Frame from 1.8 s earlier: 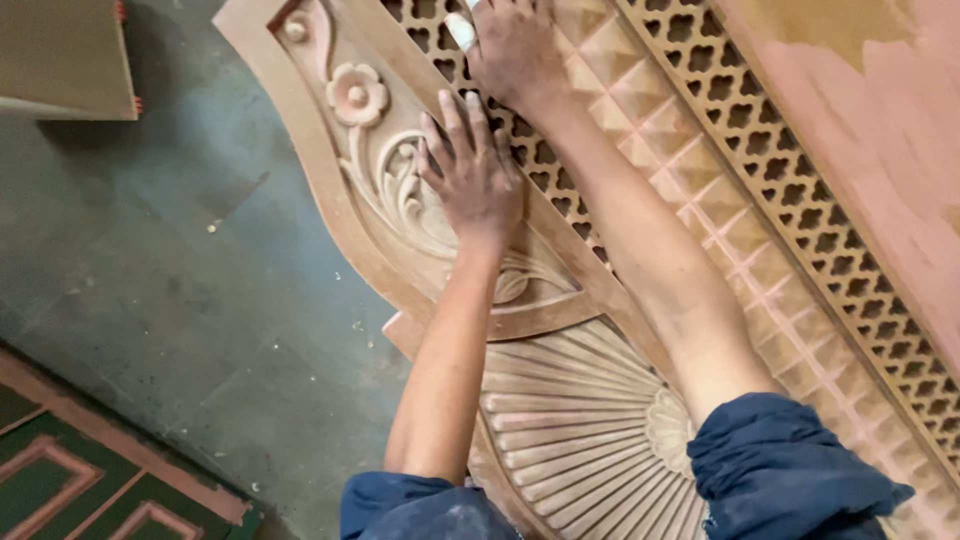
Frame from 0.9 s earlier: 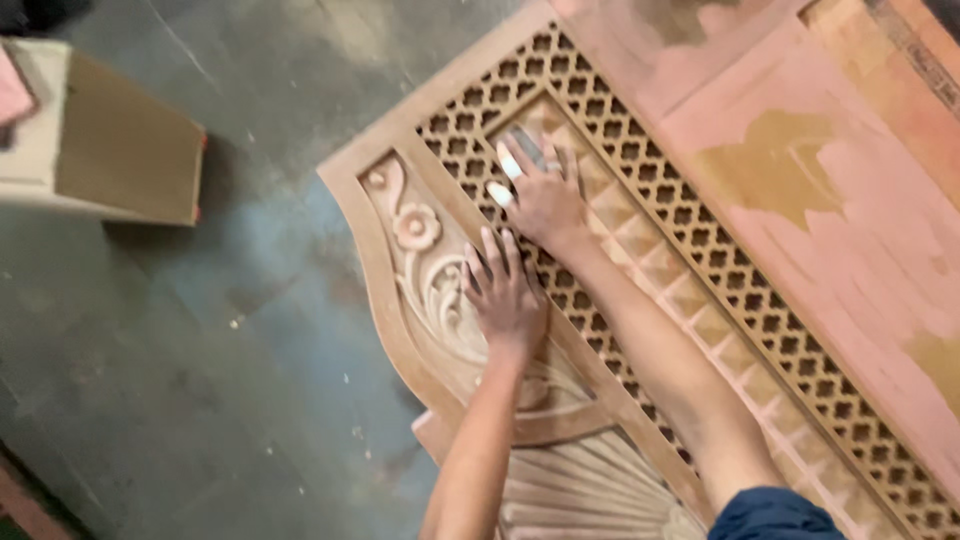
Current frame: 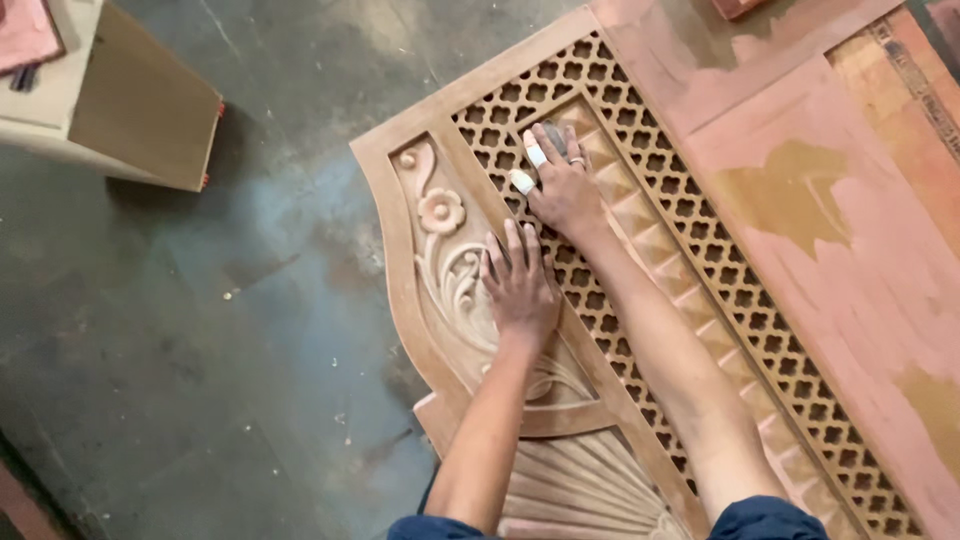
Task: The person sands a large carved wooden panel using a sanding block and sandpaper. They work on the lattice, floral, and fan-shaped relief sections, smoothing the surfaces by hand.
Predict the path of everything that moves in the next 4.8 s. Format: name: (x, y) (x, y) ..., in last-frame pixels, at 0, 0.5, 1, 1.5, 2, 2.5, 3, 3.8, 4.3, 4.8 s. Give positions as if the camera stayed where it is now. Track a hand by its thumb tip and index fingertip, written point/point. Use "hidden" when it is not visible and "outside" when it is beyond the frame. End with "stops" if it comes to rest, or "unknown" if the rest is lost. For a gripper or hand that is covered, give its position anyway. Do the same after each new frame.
grey folded sandpaper sheet: (554, 139) (583, 179) (588, 199) (589, 214) (590, 229) (605, 254) (620, 282) (679, 379) (699, 404) (709, 399)
right hand: (525, 181)/(537, 162) (556, 217)/(553, 181) (559, 239)/(569, 213) (557, 262)/(564, 211) (563, 279)/(576, 228) (574, 304)/(586, 266) (581, 329)/(602, 271) (633, 418)/(646, 376) (652, 434)/(673, 374) (676, 440)/(692, 399)

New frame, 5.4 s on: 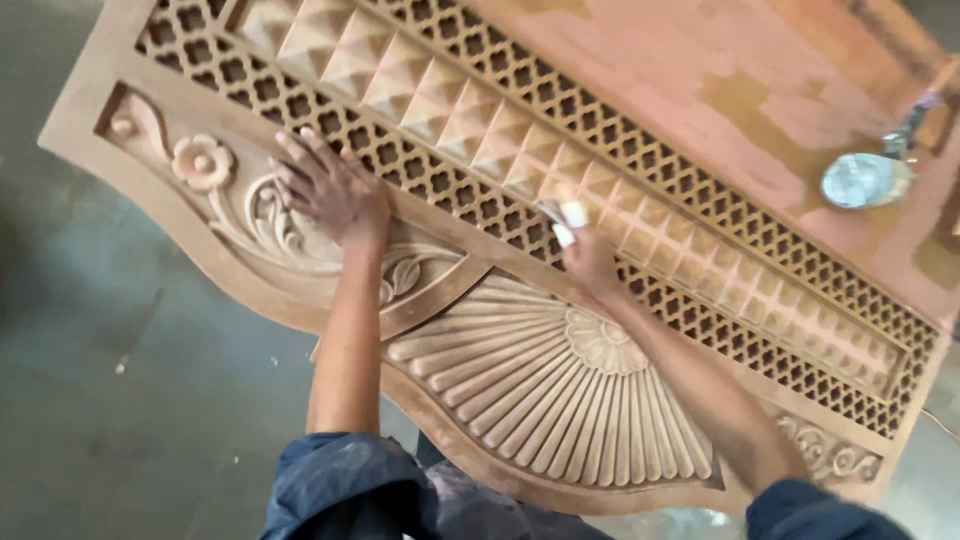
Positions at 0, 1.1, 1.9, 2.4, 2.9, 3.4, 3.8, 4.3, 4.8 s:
grey folded sandpaper sheet: (555, 214) (642, 355) (560, 152) (597, 190) (611, 203) (606, 209) (596, 201) (604, 193) (657, 246)
left hand: (347, 156)/(305, 133) (631, 341)/(672, 339) (527, 165)/(556, 158) (565, 204)/(590, 203) (578, 215)/(601, 213) (576, 228)/(600, 223) (564, 208)/(595, 211) (574, 210)/(596, 205) (621, 254)/(646, 248)
right hand: (565, 234)/(556, 218) (752, 477)/(773, 461) (564, 286)/(607, 281) (569, 291)/(609, 282) (568, 288)/(607, 283) (566, 287)/(605, 282) (563, 278)/(598, 275) (560, 276)/(596, 274) (564, 268)/(601, 268)

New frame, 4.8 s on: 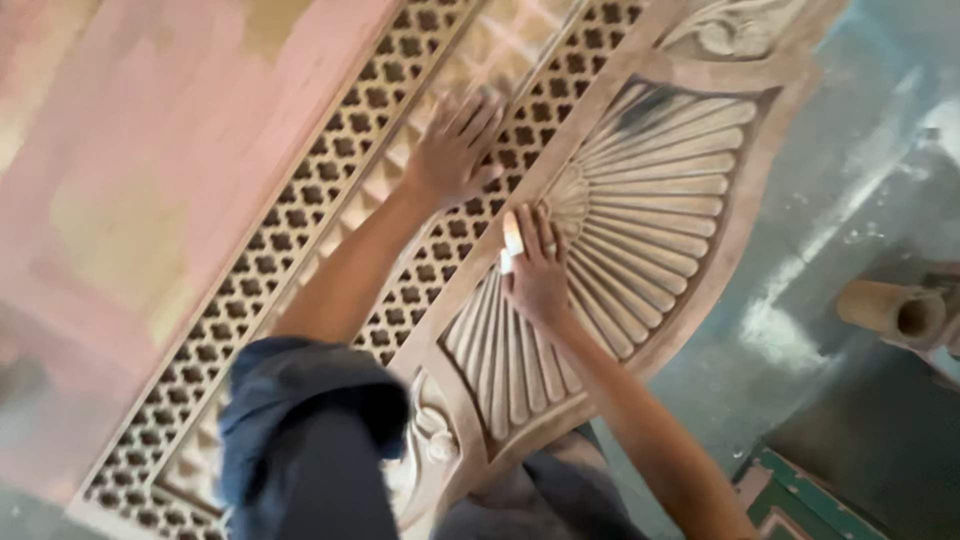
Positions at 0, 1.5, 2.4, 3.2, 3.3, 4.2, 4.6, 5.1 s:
grey folded sandpaper sheet: (489, 102) outside outside outside outside (509, 119) outside outside
left hand: (492, 172)/(491, 115) (628, 57)/outside outside (672, 6)/outside outside (525, 176)/(524, 121) (679, 18)/outside outside
right hand: (497, 261)/(505, 219) outside outside outside outside outside outside outside

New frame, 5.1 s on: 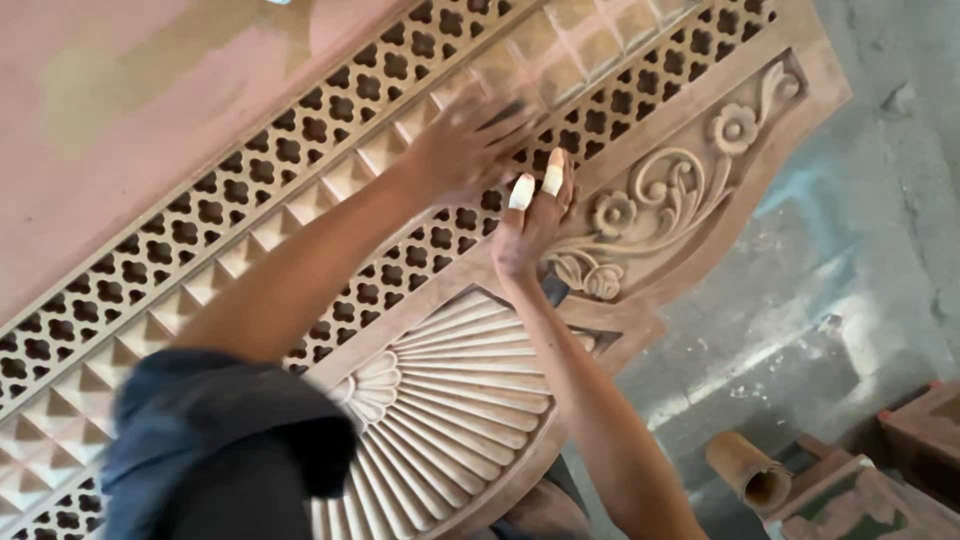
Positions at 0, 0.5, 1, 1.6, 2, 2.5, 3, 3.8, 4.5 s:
grey folded sandpaper sheet: (513, 116) (519, 101) (502, 123) (575, 72) (604, 54) hidden hidden hidden hidden
left hand: (515, 180)/(532, 123) (525, 185)/(538, 120) (524, 185)/(535, 125) (575, 141)/(592, 79) (600, 132)/(621, 64) (629, 113)/(655, 43) (652, 83)/(662, 29) (683, 50)/(677, 7) (659, 42)/(666, 7)
right hand: (530, 180)/(559, 153) (548, 194)/(565, 157) (639, 74)/(679, 53) (647, 78)/(676, 50) (658, 80)/(688, 50) (661, 95)/(691, 63) (661, 97)/(696, 66) (665, 88)/(702, 54) (675, 77)/(712, 47)

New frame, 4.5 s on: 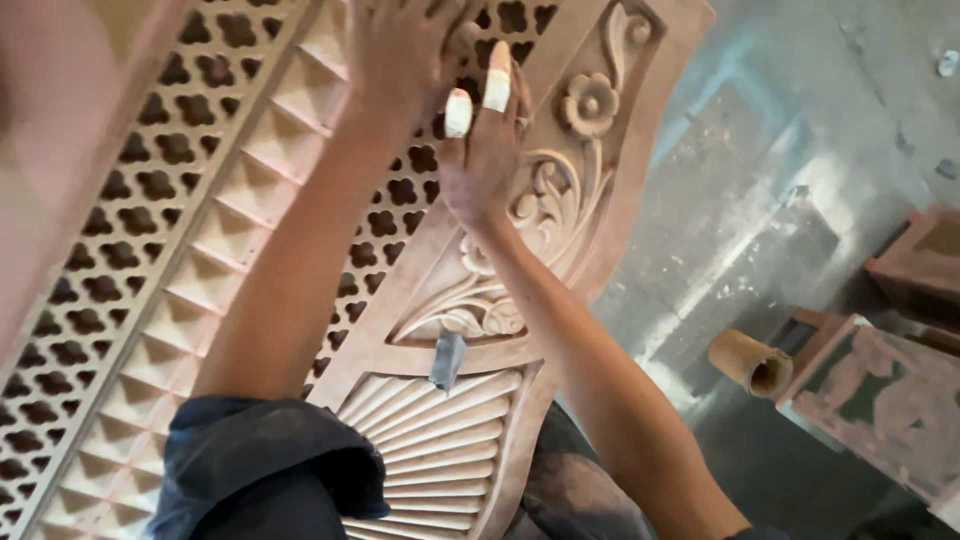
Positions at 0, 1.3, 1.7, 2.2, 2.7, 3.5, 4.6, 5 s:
grey folded sandpaper sheet: hidden (227, 332) (89, 474) outside outside outside (500, 533) outside
left hand: (458, 51)/(457, 3) (259, 376)/(248, 323) (133, 481)/(99, 454) outside/(253, 530) outside outside (491, 527)/(489, 505) outside
right hand: (462, 112)/(504, 57) (443, 122)/(486, 71) (386, 173)/(427, 126) (350, 196)/(392, 145) (345, 259)/(383, 181) (389, 332)/(388, 262) outside outside/(578, 539)

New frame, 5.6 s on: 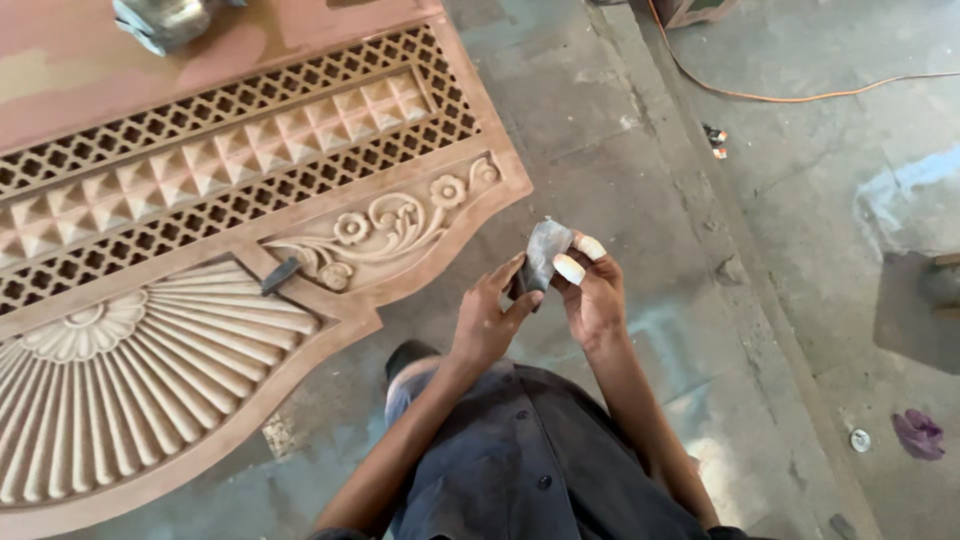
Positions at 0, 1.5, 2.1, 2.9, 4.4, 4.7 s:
grey folded sandpaper sheet: (543, 255) (437, 59) (357, 121) (341, 141) (344, 163) (339, 152)
left hand: (539, 296)/(520, 252) (458, 60)/(449, 54) (367, 121)/(364, 126) (338, 192)/(332, 203) (346, 192)/(334, 204) (347, 193)/(334, 205)
right hand: (563, 258)/(564, 233) (438, 50)/(425, 52) (336, 115)/(331, 124) (343, 137)/(338, 152) (341, 143)/(339, 153) (345, 139)/(330, 153)

